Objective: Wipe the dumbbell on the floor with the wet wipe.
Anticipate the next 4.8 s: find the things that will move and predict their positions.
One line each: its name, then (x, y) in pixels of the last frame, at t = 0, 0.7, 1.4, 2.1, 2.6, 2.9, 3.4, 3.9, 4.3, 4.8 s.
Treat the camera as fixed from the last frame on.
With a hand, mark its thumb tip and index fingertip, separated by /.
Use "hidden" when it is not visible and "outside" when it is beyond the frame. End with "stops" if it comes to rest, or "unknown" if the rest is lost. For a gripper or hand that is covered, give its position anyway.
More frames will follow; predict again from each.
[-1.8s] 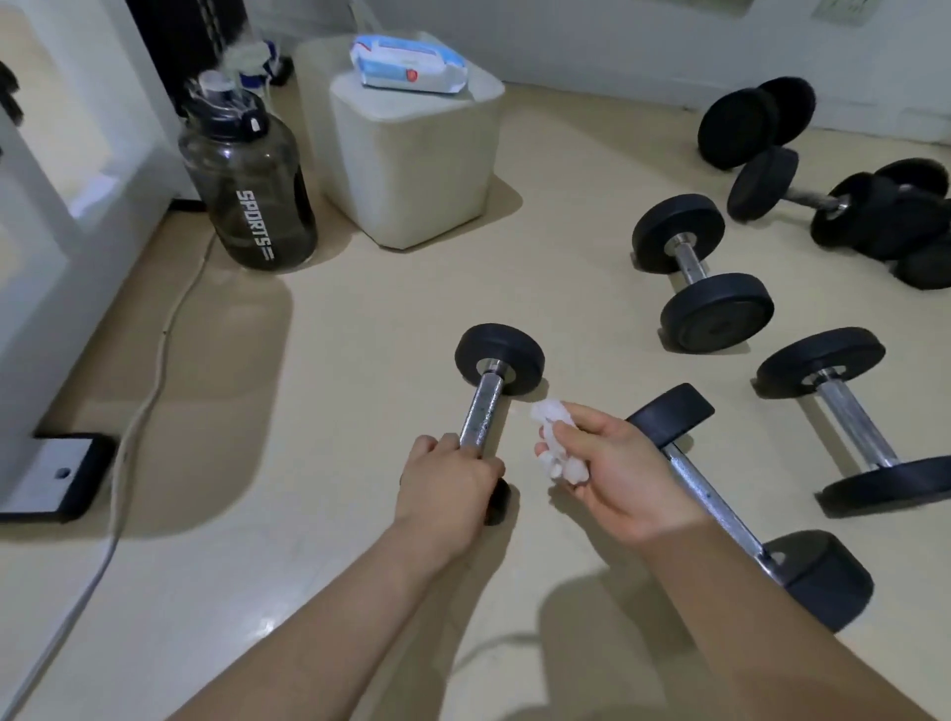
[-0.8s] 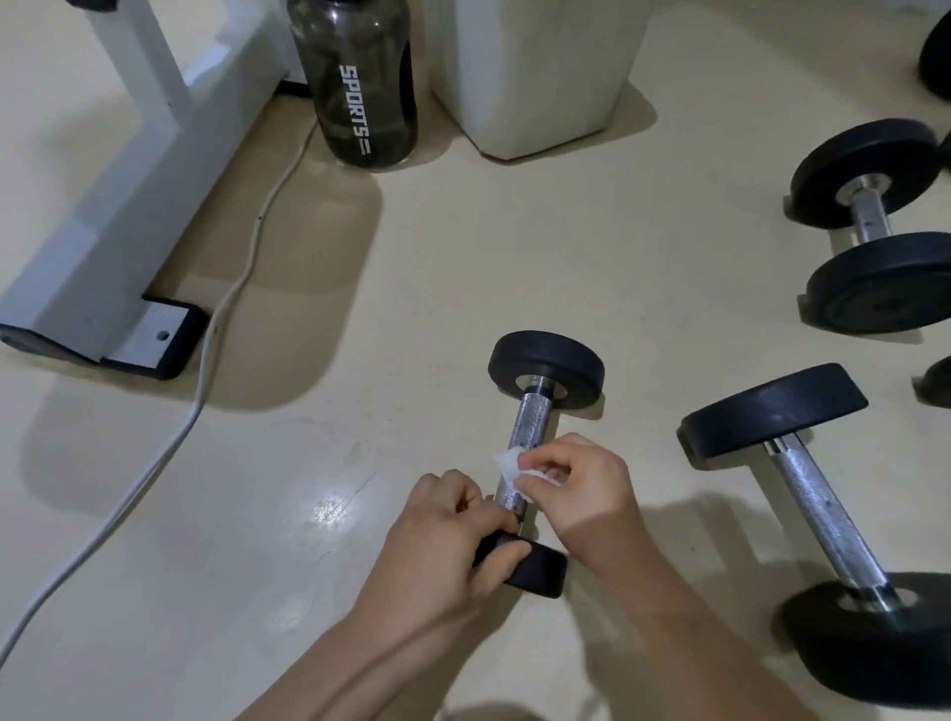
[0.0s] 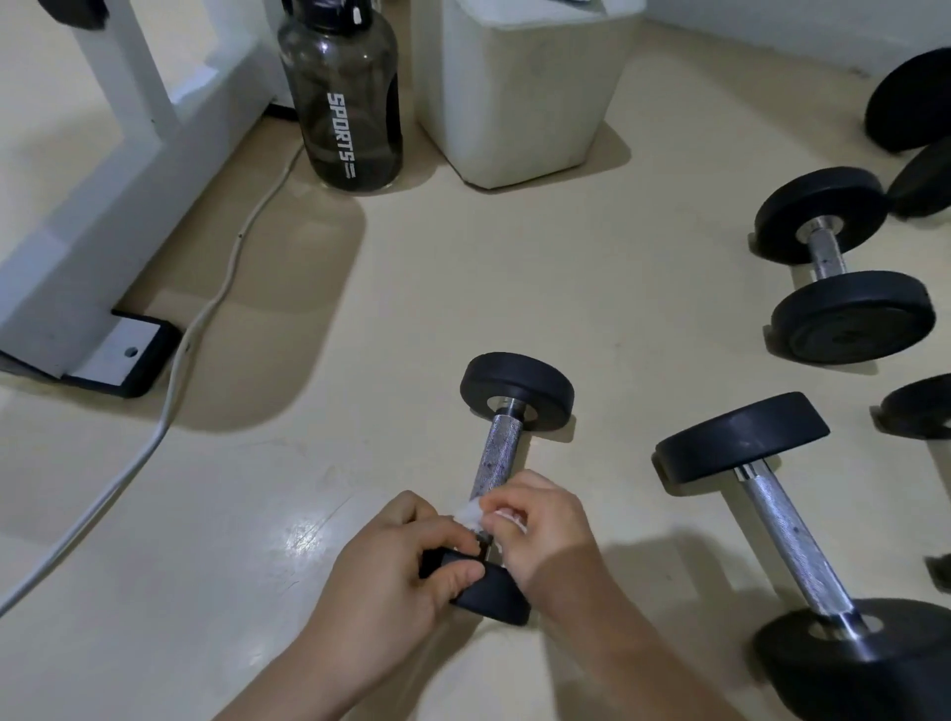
white wet wipe: (473, 516) (494, 440) (467, 426) (456, 424) (459, 480) (461, 519) (506, 444) (483, 468) (444, 467) (441, 413)
small black dumbbell with chrome handle: (495, 468) (489, 479) (454, 471) (445, 465) (471, 470) (489, 482) (512, 493) (481, 484) (444, 470) (422, 461)
left hand: (479, 574)/(489, 544) (480, 566)/(485, 553) (417, 557)/(419, 531) (459, 596)/(445, 540) (490, 586)/(507, 569) (508, 597)/(513, 574) (506, 635)/(533, 620) (460, 584)/(441, 567) (445, 555)/(405, 507) (421, 539)/(394, 503)
right hand: (483, 514)/(471, 514) (501, 447)/(493, 438) (485, 428)/(465, 429) (479, 432)/(455, 434) (468, 521)/(452, 534) (490, 519)/(478, 534) (536, 465)/(518, 472) (482, 478)/(475, 476) (459, 465)/(444, 461) (455, 419)/(437, 408)

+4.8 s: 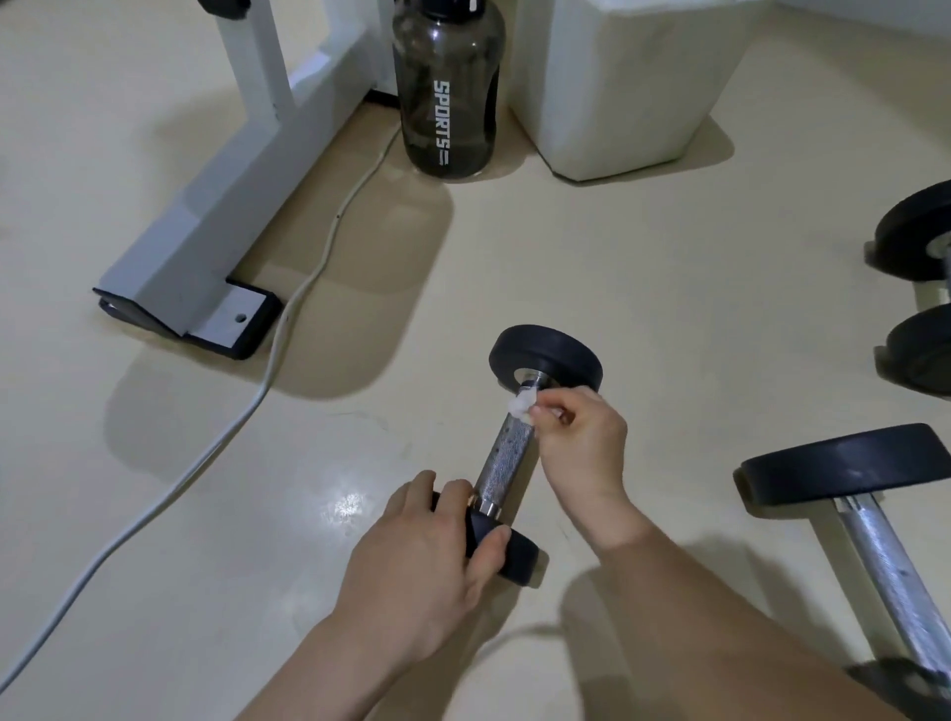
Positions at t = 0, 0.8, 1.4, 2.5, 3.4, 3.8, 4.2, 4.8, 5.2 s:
white wet wipe: (523, 404) (444, 447) (483, 366) (395, 359) (464, 457) (474, 414) (491, 413) hidden hidden
small black dumbbell with chrome handle: (508, 449) (458, 424) (449, 417) (376, 386) (453, 425) (451, 437) (474, 436) (522, 465) (549, 473)
left hand: (505, 524)/(476, 486) (453, 448)/(438, 431) (482, 353)/(457, 374) (385, 453)/(345, 406) (435, 521)/(458, 498) (451, 537)/(464, 516) (476, 567)/(477, 517) (510, 578)/(533, 540) (547, 585)/(566, 563)
right hand: (535, 412)/(522, 399) (450, 456)/(455, 434) (479, 387)/(471, 354) (397, 362)/(402, 357) (473, 452)/(464, 444) (478, 403)/(465, 407) (503, 423)/(485, 425) (545, 419)/(531, 429) (580, 451)/(561, 451)

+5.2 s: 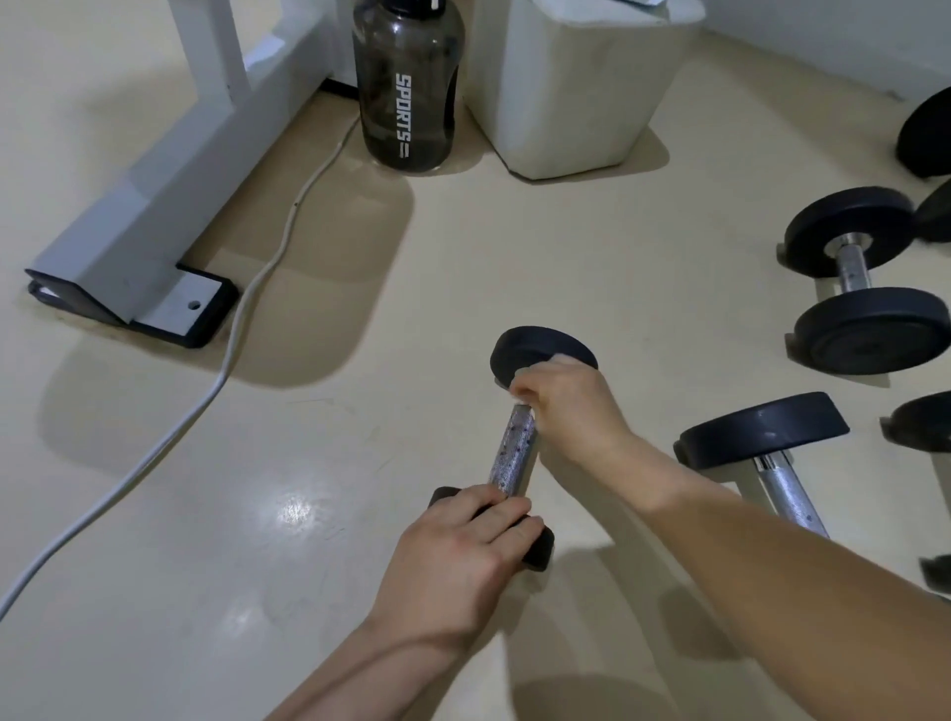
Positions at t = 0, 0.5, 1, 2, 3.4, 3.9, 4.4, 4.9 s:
white wet wipe: hidden hidden (551, 467) (528, 413) outside outside outside outside
small black dumbbell with chrome handle: (517, 443) (524, 450) (531, 451) (518, 445) (526, 410) stops
left hand: (517, 545)/(534, 524) (526, 551)/(542, 544) (501, 549)/(530, 537) (518, 539)/(496, 529) outside outside outside outside
right hand: (542, 427)/(525, 426) (510, 450)/(493, 456) (546, 451)/(533, 452) (534, 410)/(516, 404) outside outside outside outside

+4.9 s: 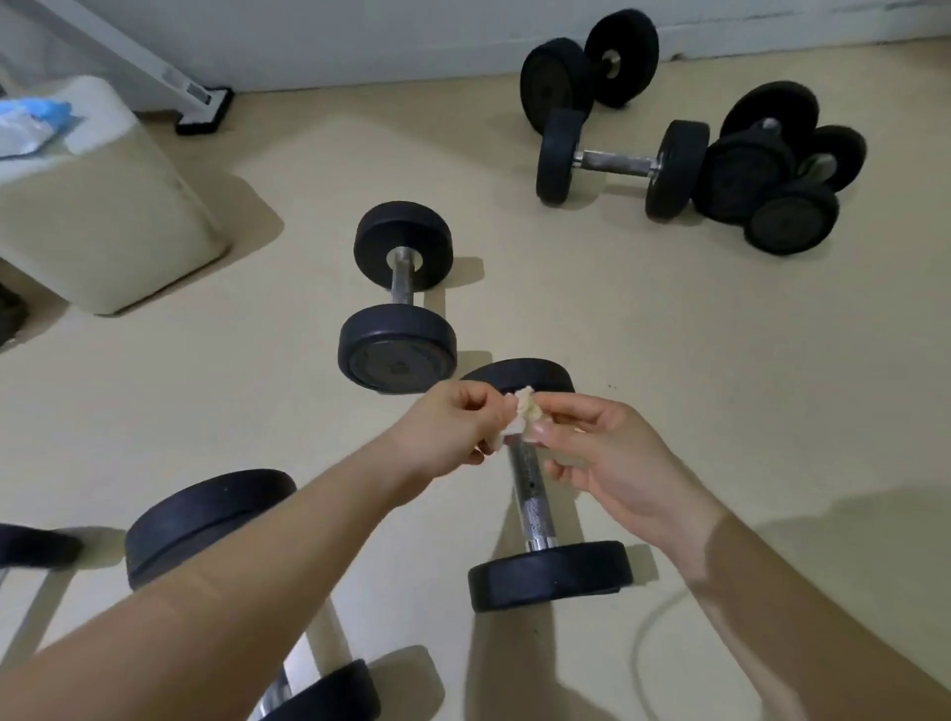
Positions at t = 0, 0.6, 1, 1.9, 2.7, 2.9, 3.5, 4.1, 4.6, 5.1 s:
white wet wipe: (526, 409) (522, 447) (504, 445) (429, 326) (433, 225) (463, 266) (510, 250) (509, 224) (511, 253) (513, 249)
medium black dumbbell with chrome handle: (401, 288) (401, 288) (401, 288) (394, 291) (422, 290) (446, 290) (488, 272) stops
left hand: (518, 405)/(513, 435) (522, 461)/(523, 447) (509, 498)/(502, 493) (373, 392)/(373, 392) (454, 334)/(422, 297) (496, 305)/(466, 301) (490, 254)/(484, 259) (490, 227)/(510, 243) (448, 240)/(464, 253) (479, 266)/(482, 276)
right hand: (527, 426)/(514, 410) (529, 434)/(516, 431) (522, 458)/(520, 464) (436, 310)/(431, 303) (437, 224)/(435, 225) (470, 259)/(467, 260) (523, 233)/(517, 231) (516, 245)/(507, 241) (551, 253)/(541, 244) (497, 221)/(498, 225)

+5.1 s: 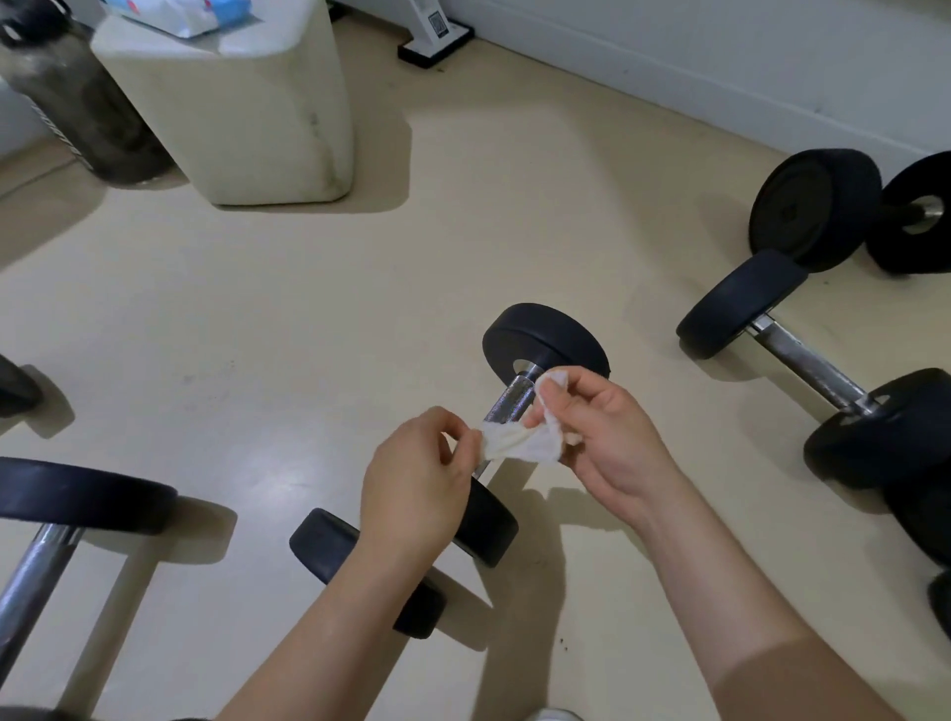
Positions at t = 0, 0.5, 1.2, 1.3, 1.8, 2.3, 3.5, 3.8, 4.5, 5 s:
white wet wipe: (528, 434) (497, 417) (513, 395) (499, 429) (449, 426) hidden (528, 401) (519, 413) (495, 443) (520, 476)
medium black dumbbell with chrome handle: (499, 418) (485, 423) (488, 425) (490, 425) (494, 424) (501, 427) (513, 441) (500, 426) (515, 435) (557, 456)
left hand: (471, 426)/(468, 438) (440, 444)/(435, 454) (457, 454)/(444, 460) (461, 455)/(448, 461) (492, 491)/(406, 408) (508, 510)/(418, 415) (522, 525)/(448, 423) (478, 492)/(412, 402) (483, 500)/(450, 454) (560, 610)/(535, 526)
right hand: (535, 385)/(530, 392) (505, 409)/(495, 393) (516, 391)/(508, 390) (493, 419)/(482, 418) (486, 446)/(446, 434) (500, 461)/(466, 463) (554, 422)/(526, 406) (499, 447)/(478, 453) (524, 440)/(500, 445) (549, 480)/(527, 486)

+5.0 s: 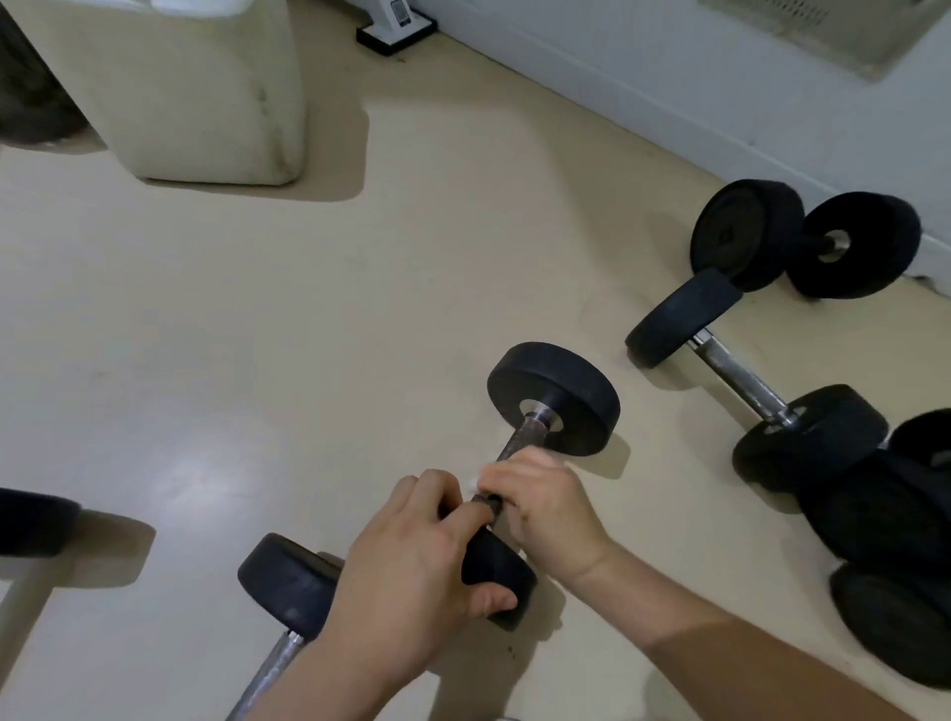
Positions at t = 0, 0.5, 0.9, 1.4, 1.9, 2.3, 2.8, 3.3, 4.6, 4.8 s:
white wet wipe: (477, 485) (520, 437) (544, 451) (577, 471) (624, 513) (627, 538) (609, 582) (567, 506) (614, 491) (592, 554)
medium black dumbbell with chrome handle: (513, 462) (505, 471) (522, 473) (556, 501) (561, 496) (561, 496) (561, 496) (556, 501) (604, 538) (610, 543)
left hand: (516, 623)/(492, 537) (502, 596)/(489, 520) (495, 597)/(500, 548) (565, 675)/(570, 632) (612, 525)/(609, 531) (623, 516)/(629, 522) (608, 548)/(610, 554) (571, 581)/(553, 569) (648, 708)/(632, 601) outside/(618, 610)
right hand: (506, 488)/(484, 494) (539, 448)/(515, 451) (526, 495)/(504, 501) (590, 480)/(583, 466) (620, 522)/(624, 501) (630, 523)/(639, 505) (605, 577)/(581, 541) (582, 511)/(570, 504) (621, 508)/(616, 512) (605, 554)/(598, 560)

